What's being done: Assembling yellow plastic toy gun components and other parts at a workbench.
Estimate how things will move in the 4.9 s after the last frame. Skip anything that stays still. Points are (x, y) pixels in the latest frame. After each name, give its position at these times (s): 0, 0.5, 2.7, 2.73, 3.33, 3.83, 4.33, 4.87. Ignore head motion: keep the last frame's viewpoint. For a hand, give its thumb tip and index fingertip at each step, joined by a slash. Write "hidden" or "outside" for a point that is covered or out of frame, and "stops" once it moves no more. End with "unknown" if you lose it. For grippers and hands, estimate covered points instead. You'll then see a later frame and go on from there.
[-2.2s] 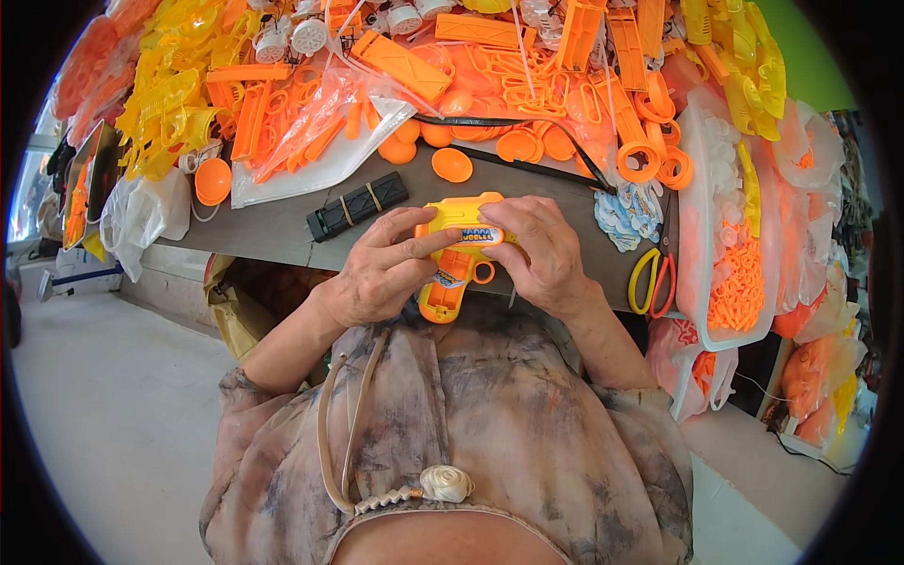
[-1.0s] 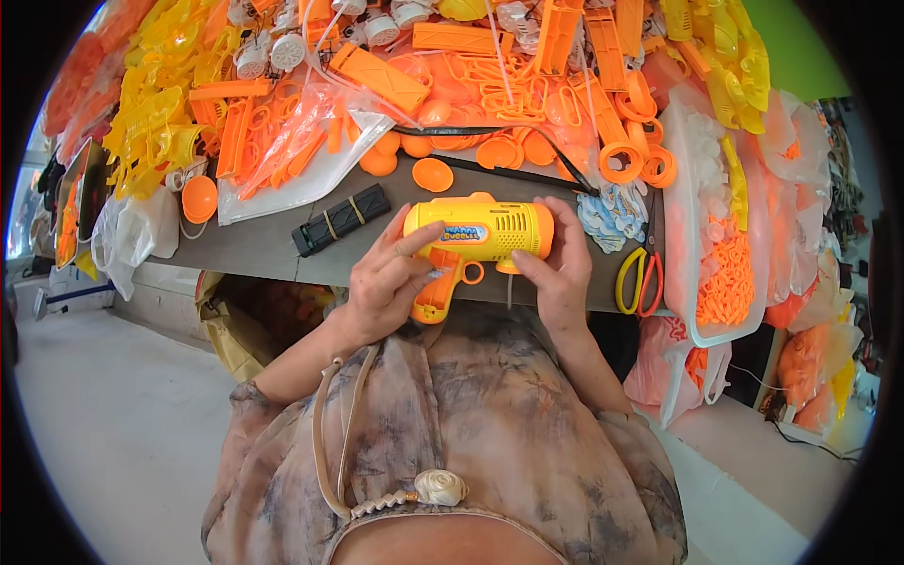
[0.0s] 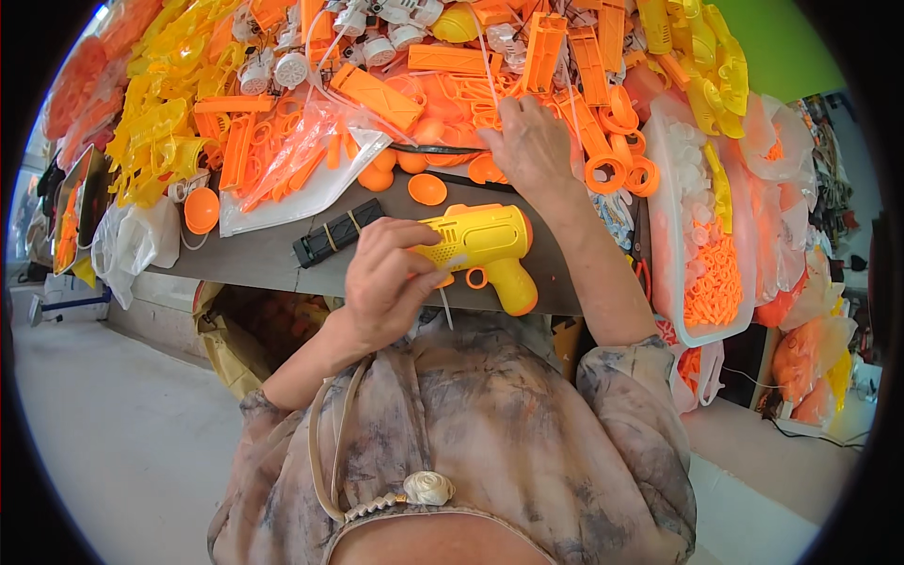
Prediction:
blue printed oval sticker: hidden hidden (480, 273) (480, 273) (455, 258) (465, 309) (512, 269) (542, 217)
left hand: (438, 272)/(427, 269) (450, 285)/(434, 280) (445, 282)/(449, 283) (445, 282)/(448, 282) (460, 262)/(474, 266) (471, 329)/(461, 318) (464, 304)/(447, 290) (444, 279)/(464, 250)
right hand: (489, 126)/(509, 117) (555, 134)/(549, 135) (490, 287)/(502, 266) (490, 287)/(502, 267) (468, 309)/(465, 303) (488, 332)/(484, 317) (531, 278)/(543, 261) (552, 231)/(564, 210)

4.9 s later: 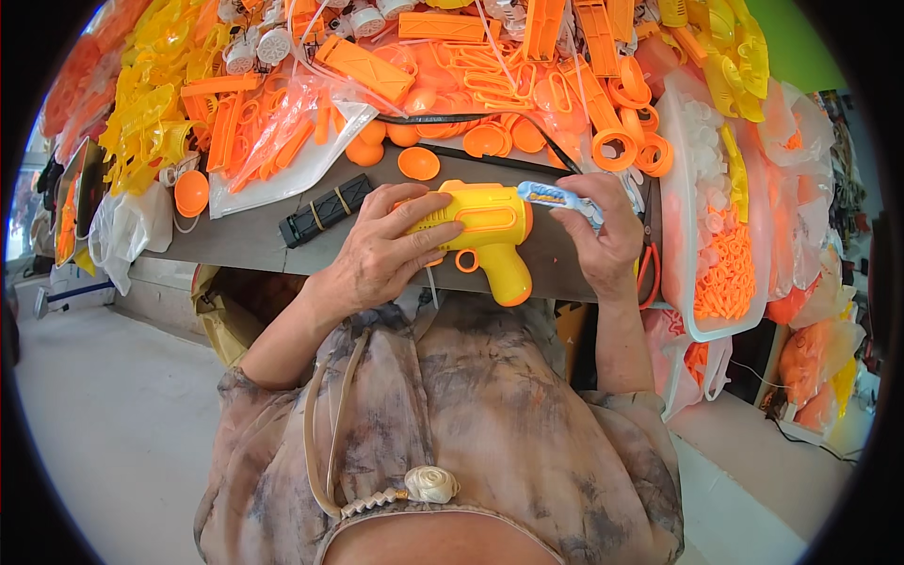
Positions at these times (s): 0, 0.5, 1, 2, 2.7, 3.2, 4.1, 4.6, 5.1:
blue printed oval sticker: (544, 195) (493, 220) (487, 220) (500, 222) stops
left hand: (437, 258)/(458, 228) (436, 259)/(461, 229) (435, 259)/(462, 229) (442, 261)/(479, 232) (441, 255)/(478, 225) stops
right hand: (556, 210)/(568, 187) (515, 233)/(520, 203) (499, 232)/(506, 200) (520, 237)/(521, 210) (515, 233)/(517, 202) (515, 232)/(518, 195) stops

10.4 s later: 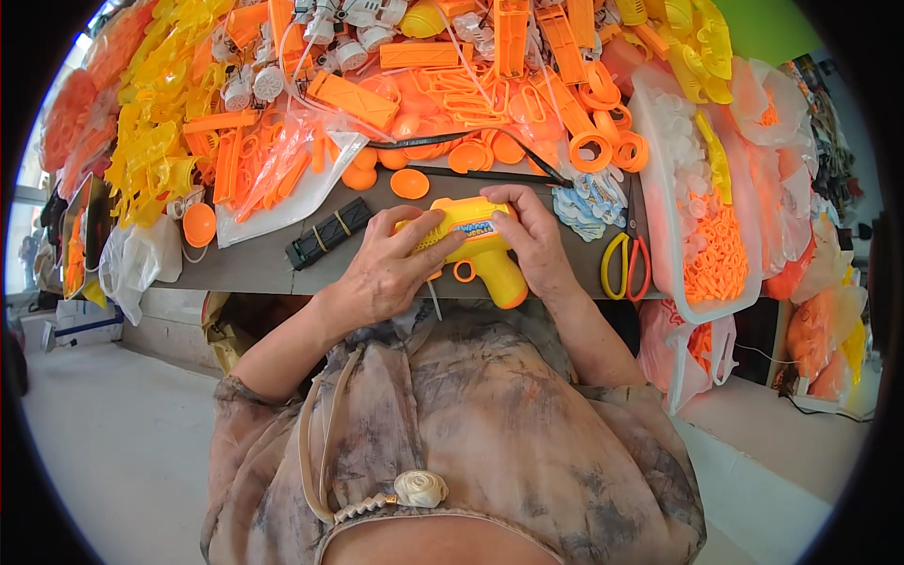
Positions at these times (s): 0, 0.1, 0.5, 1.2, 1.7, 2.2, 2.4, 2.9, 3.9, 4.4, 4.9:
yellow and orange toy gun: (466, 236) (466, 234) (464, 236) (436, 296) (320, 334) (286, 333) hidden hidden hidden hidden hidden
blue printed oval sticker: (475, 227) (475, 227) (477, 228) (449, 319) (331, 341) hidden hidden hidden hidden hidden hidden
yellow toy gun half shell: hidden hidden hidden hidden hidden hidden hidden hidden outside outside (456, 229)
left hand: (434, 273)/(463, 239) (434, 273)/(463, 239) (437, 269)/(445, 205) (447, 338)/(443, 245) (335, 366)/(324, 304) (270, 318)/(251, 315) (249, 296)/(254, 289) (177, 77)/(176, 75) outside outside (436, 265)/(415, 257)
right hand: (496, 217)/(488, 199) (496, 218)/(487, 199) (510, 215)/(500, 190) (459, 308)/(454, 248) (346, 329)/(317, 278) (382, 306)/(362, 278) (396, 301)/(381, 278) (453, 266)/(451, 258) (466, 257)/(464, 252) (467, 251)/(467, 244) (496, 244)/(493, 212)

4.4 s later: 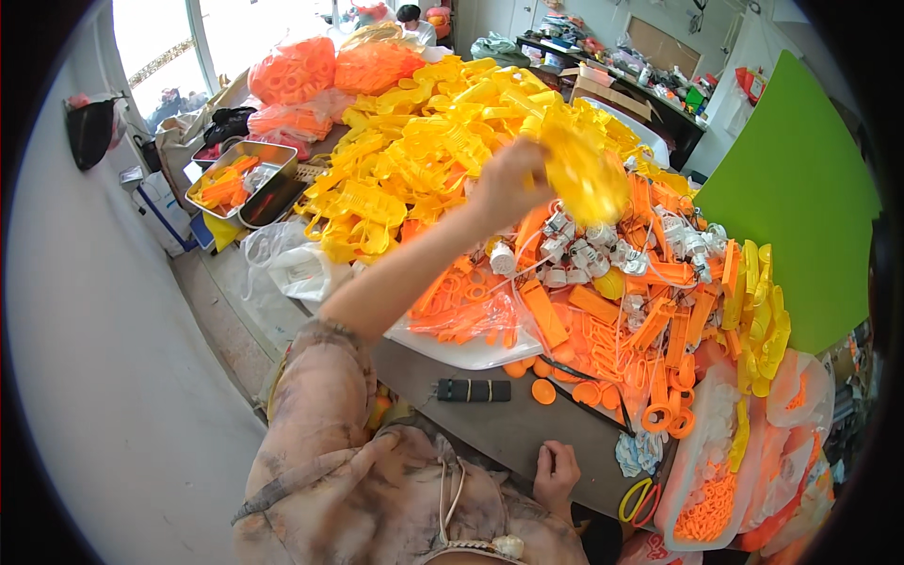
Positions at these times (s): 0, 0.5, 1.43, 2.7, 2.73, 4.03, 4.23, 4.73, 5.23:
yellow toy gun half shell: (582, 172) (551, 432) (568, 427) stops
left hand: (541, 189)/(536, 179) (525, 449)/(517, 437) (543, 462)/(544, 440) (539, 461)/(541, 440) (539, 461)/(542, 440) (538, 459)/(540, 438) (537, 460)/(541, 437) (529, 455)/(536, 434) (525, 456)/(534, 433)
right hand: (545, 449)/(549, 445) (568, 453)/(577, 432) (618, 431)/(618, 423) (623, 438)/(618, 430) (623, 437)/(618, 430) (621, 439)/(612, 433) (620, 440)/(611, 435) (603, 440)/(601, 437) (603, 445)/(603, 441)

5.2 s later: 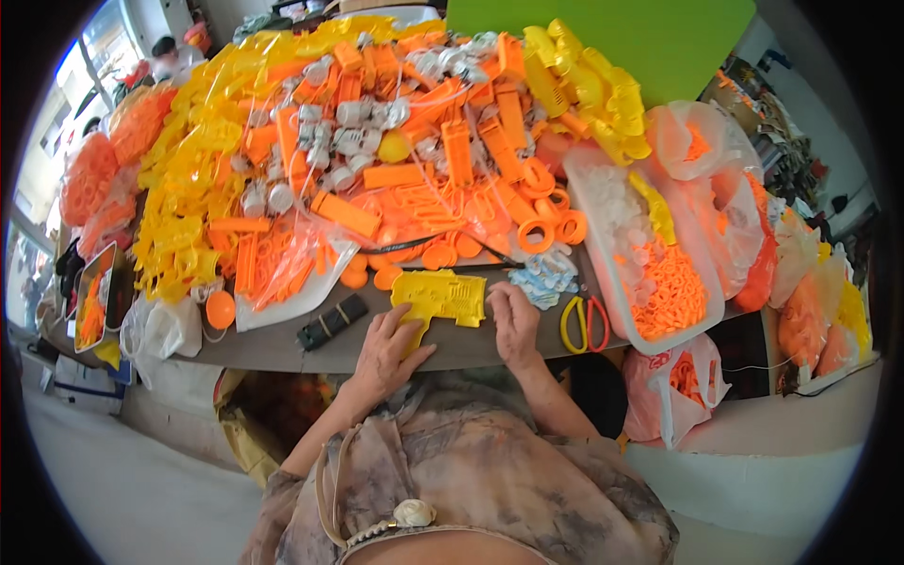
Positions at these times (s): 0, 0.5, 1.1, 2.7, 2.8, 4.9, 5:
white motor and pump assembly: hidden hidden hidden (448, 77) (445, 76) (393, 117) (393, 115)
left hand: (429, 350)/(420, 325) (432, 356)/(420, 325) (430, 348)/(413, 299) (440, 341)/(422, 299) (440, 342)/(421, 299) unknown
right hand: (496, 294)/(494, 290) (460, 324)/(465, 281) (488, 233)/(491, 219) (445, 98)/(447, 76) (442, 100)/(443, 77) (403, 109)/(404, 109) (403, 108)/(403, 107)

